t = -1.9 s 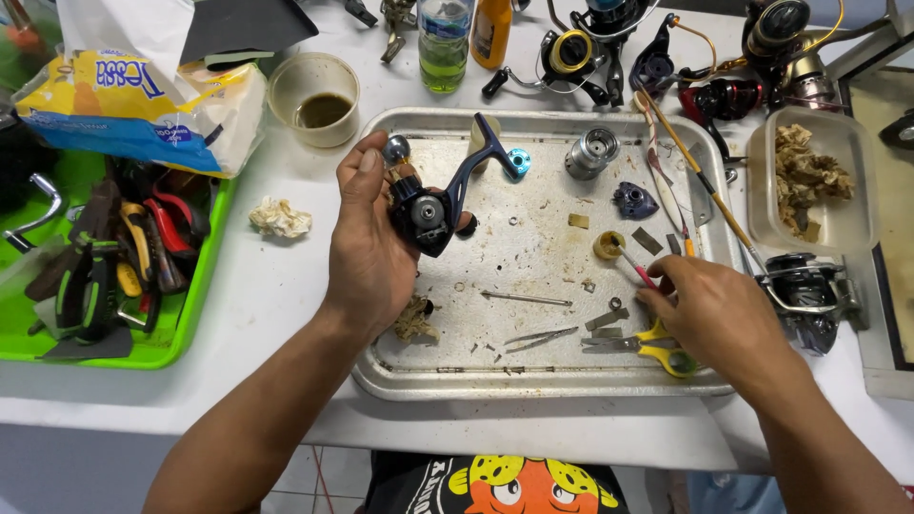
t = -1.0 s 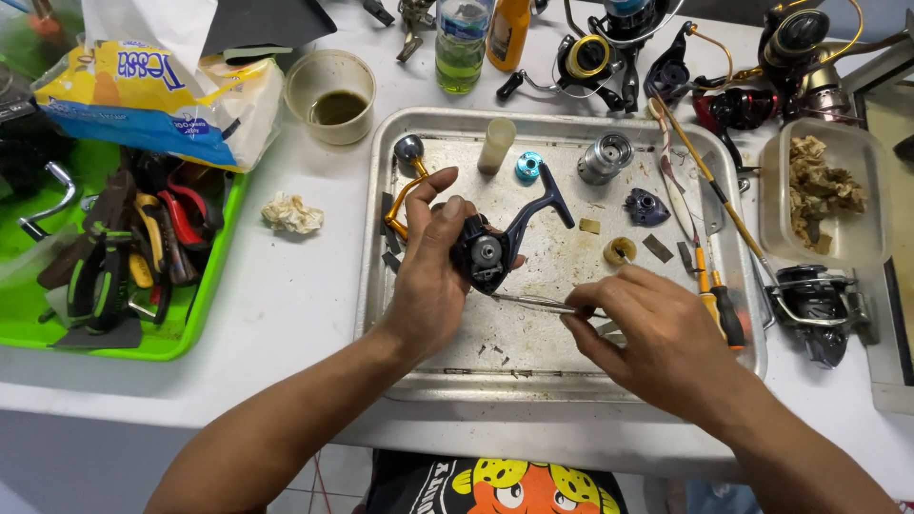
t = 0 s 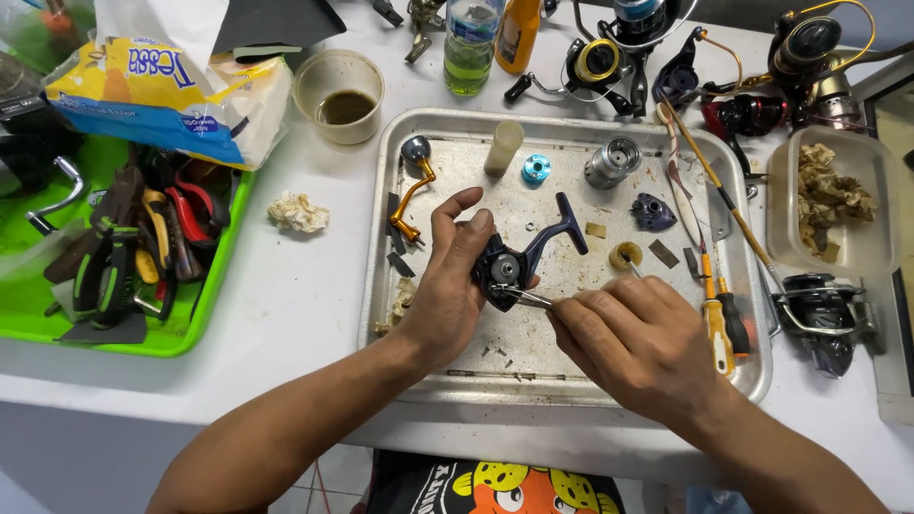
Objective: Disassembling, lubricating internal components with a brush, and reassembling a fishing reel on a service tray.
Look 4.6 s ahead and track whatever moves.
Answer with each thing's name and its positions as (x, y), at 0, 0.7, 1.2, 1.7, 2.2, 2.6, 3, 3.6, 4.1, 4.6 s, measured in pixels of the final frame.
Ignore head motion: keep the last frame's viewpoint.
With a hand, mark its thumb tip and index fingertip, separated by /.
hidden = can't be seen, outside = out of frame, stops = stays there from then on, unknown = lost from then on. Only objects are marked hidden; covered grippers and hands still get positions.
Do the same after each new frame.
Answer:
dark blue fishing reel body: (507, 268) (515, 277) (521, 284) (519, 283) (515, 277) (519, 282) (519, 287) (521, 298) (520, 293) (515, 289)
metal tweezers: (534, 298) (545, 307) (551, 304) (551, 305) (549, 307) (547, 308) (546, 307) (548, 312) (547, 307) (543, 306)
left hand: (481, 220)/(483, 196) (496, 237)/(491, 196) (499, 244)/(498, 197) (498, 239)/(502, 201) (499, 232)/(496, 194) (509, 243)/(499, 198) (511, 239)/(505, 199) (522, 249)/(522, 208) (517, 233)/(517, 206) (510, 235)/(506, 207)
right hand: (547, 309)/(558, 308) (562, 310)/(561, 307) (570, 312)/(569, 302) (562, 313)/(558, 299) (562, 313)/(575, 307) (557, 316)/(571, 308) (563, 313)/(572, 309) (564, 313)/(569, 309) (565, 310)/(572, 308) (557, 311)/(562, 307)

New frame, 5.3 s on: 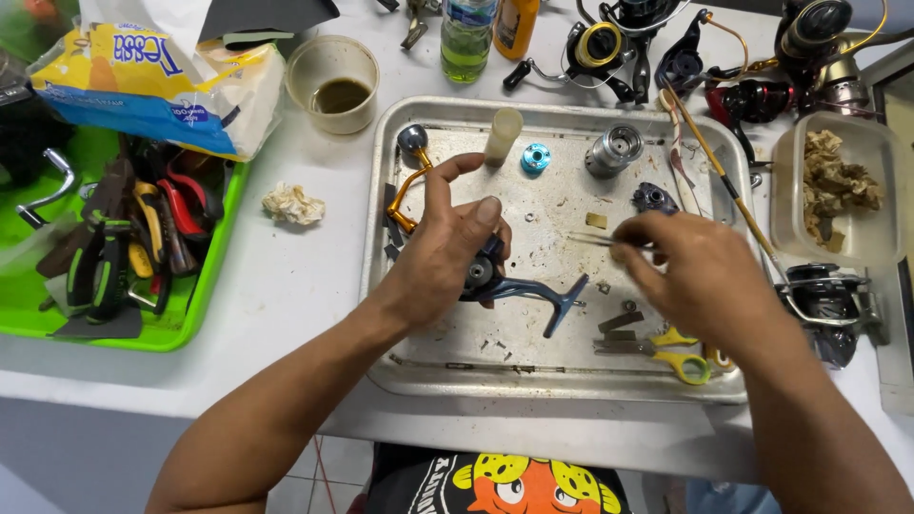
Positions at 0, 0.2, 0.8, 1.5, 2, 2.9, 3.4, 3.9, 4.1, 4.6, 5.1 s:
dark blue fishing reel body: (483, 274) (490, 290) (506, 345) (509, 343) (507, 344) (516, 265) (522, 270) (524, 264) (526, 264) (526, 265) (535, 261)
metal tweezers: (600, 240) (554, 272) (570, 281) stops
left hand: (491, 205)/(485, 167) (497, 212)/(506, 189) (539, 283)/(546, 209) (538, 272)/(547, 215) (535, 265)/(550, 219) (512, 277)/(484, 148) (519, 290)/(492, 149) (520, 288)/(516, 170) (527, 289)/(521, 176) (521, 289)/(517, 174) (505, 222)/(517, 178)
right hand: (615, 259)/(615, 247) (571, 282)/(575, 264) (549, 317)/(537, 307) (543, 308)/(559, 330) (543, 311)/(559, 331) (583, 265)/(584, 240) (602, 257)/(595, 235) (608, 251)/(605, 233) (609, 248)/(606, 228) (612, 248)/(606, 229) (624, 234)/(613, 213)

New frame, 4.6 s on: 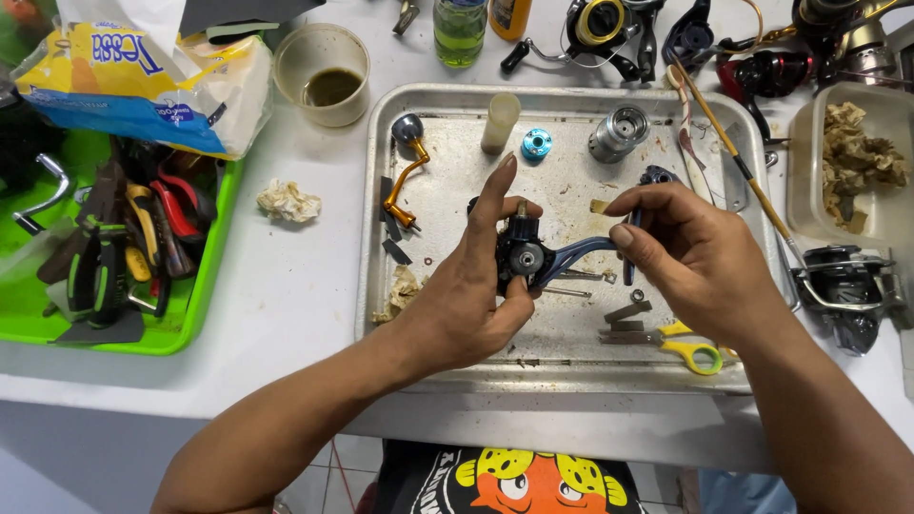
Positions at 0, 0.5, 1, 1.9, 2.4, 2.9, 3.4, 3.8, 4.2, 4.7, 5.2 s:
dark blue fishing reel body: (526, 258) (535, 255) (464, 197) (442, 183) (487, 208) (509, 223) (512, 226) (517, 231) (510, 230) (494, 224) (492, 221)
metal tweezers: (576, 276) (576, 276) (576, 276) (576, 276) (576, 276) hidden hidden hidden hidden (544, 272) (571, 268)
left hand: (521, 283)/(512, 165) (501, 217)/(515, 168) (409, 152)/(487, 150) (351, 140)/(450, 140) (480, 258)/(495, 159) (490, 296)/(517, 171) (489, 300)/(517, 171) (496, 301)/(528, 173) (492, 283)/(514, 160) (504, 251)/(503, 151) (488, 253)/(498, 153)
right hand: (615, 239)/(610, 218) (628, 223)/(616, 201) (578, 260)/(578, 259) (388, 347)/(432, 328) (551, 264)/(547, 243) (529, 253)/(511, 255) (519, 262)/(515, 254) (516, 268)/(527, 266) (550, 265)/(563, 255) (564, 277)/(576, 256) (573, 283)/(584, 259)

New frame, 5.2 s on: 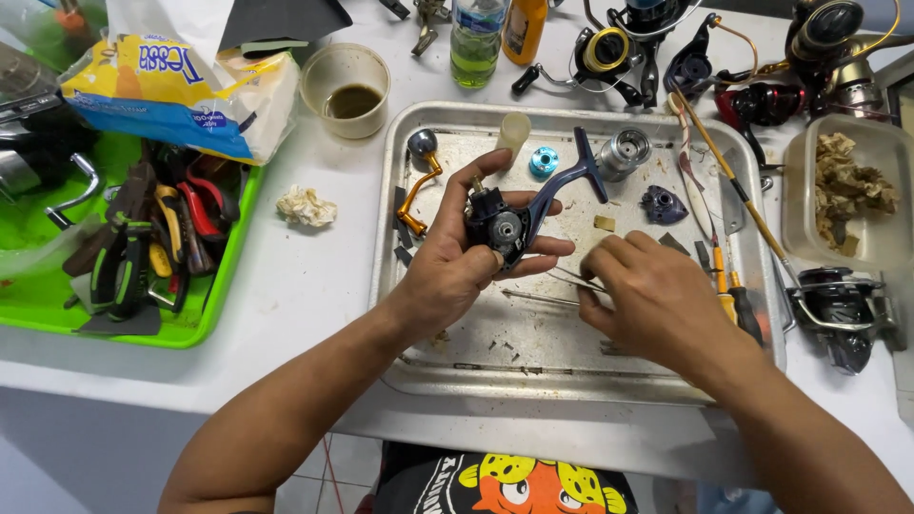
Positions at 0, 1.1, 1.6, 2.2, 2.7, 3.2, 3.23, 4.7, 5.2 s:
metal tweezers: (577, 278) (559, 267) (557, 266) (558, 271) stops
left hand: (500, 259)/(513, 165) (510, 269)/(513, 166) (509, 275)/(507, 168) (516, 277)/(505, 169) (520, 252)/(512, 167) (513, 276)/(511, 171) (512, 276)/(512, 171) (503, 287)/(512, 176) (502, 289)/(511, 175)
right hand: (578, 294)/(589, 271) (562, 275)/(573, 267) (563, 279)/(574, 270) (563, 279)/(573, 277) (564, 286)/(578, 279) (561, 282)/(571, 276) (560, 282)/(571, 275) (556, 283)/(569, 280) (556, 284)/(567, 284)

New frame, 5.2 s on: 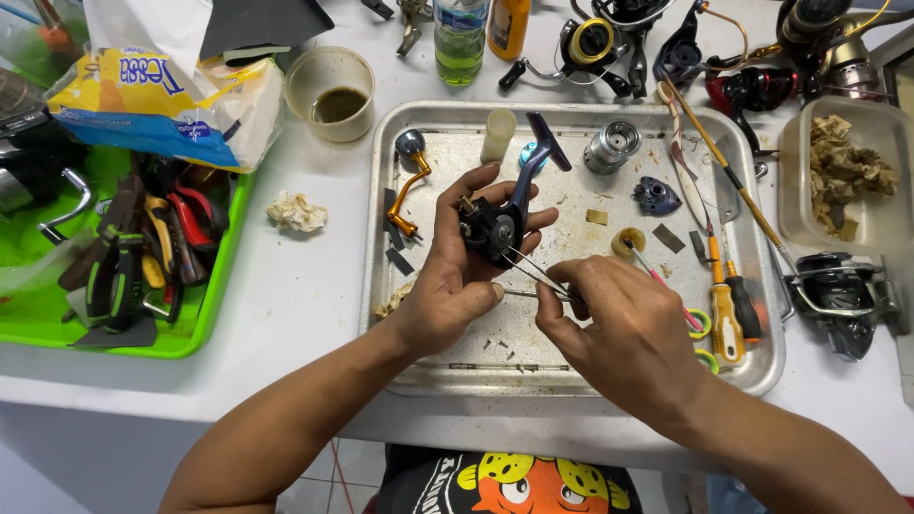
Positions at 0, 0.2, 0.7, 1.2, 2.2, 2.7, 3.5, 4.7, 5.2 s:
dark blue fishing reel body: (498, 231) (500, 231) (473, 208) (479, 229) (509, 249) (512, 251) (479, 226) (440, 211) (437, 223)
metal tweezers: (541, 274) (543, 273) (580, 265) (553, 271) (553, 285) stops
thin metal reel shaft: (526, 294) (526, 294) (526, 294) (526, 294) (526, 294) (526, 294) (526, 294) (530, 295) (584, 294)
left hand: (491, 289)/(494, 174) (492, 287)/(494, 173) (460, 210)/(473, 153) (470, 207)/(500, 173) (506, 271)/(526, 188) (495, 274)/(529, 195) (474, 206)/(495, 169) (433, 158)/(463, 150) (444, 169)/(471, 167)
right hand: (545, 281)/(556, 281) (544, 281)/(557, 278) (586, 283)/(596, 266) (567, 278)/(584, 271) (564, 283)/(567, 262) (521, 286)/(521, 271) (535, 293)/(559, 274) (544, 303)/(554, 289) (566, 297)/(573, 286)

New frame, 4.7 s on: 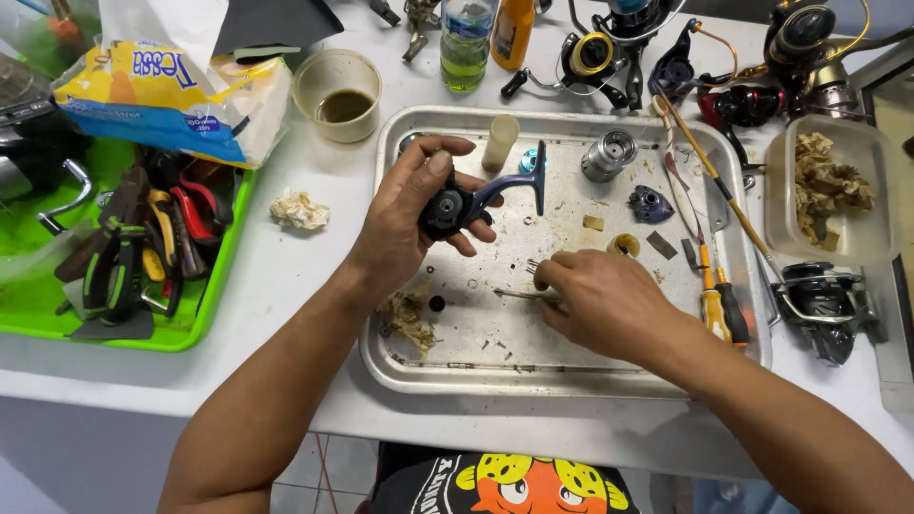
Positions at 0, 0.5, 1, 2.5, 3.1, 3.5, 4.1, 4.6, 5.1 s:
dark blue fishing reel body: (448, 208) (445, 219) (506, 287) (490, 287) stops
pink-handled grease brush: (671, 297) (671, 297) (671, 297) (671, 297) (671, 297) (671, 297) (671, 297) (671, 297) (679, 244)
thin metal reel shaft: (531, 294) (586, 293) (633, 221) (561, 245) (492, 205) (532, 218) (567, 238) (557, 212) (552, 202)
left hand: (442, 158)/(470, 152) (453, 168)/(477, 168) (531, 302)/(521, 272) (526, 247)/(522, 249) (506, 215)/(510, 207) (516, 242)/(523, 237) (523, 260)/(528, 256) (512, 236)/(510, 244) (507, 230)/(506, 235)
right hand: (542, 304)/(551, 291) (565, 299)/(570, 288) (639, 248)/(628, 215) (590, 261)/(582, 255) (539, 291)/(530, 261) (575, 225)/(552, 213) (588, 226)/(579, 225) (655, 241)/(663, 239) (660, 268)/(669, 264)

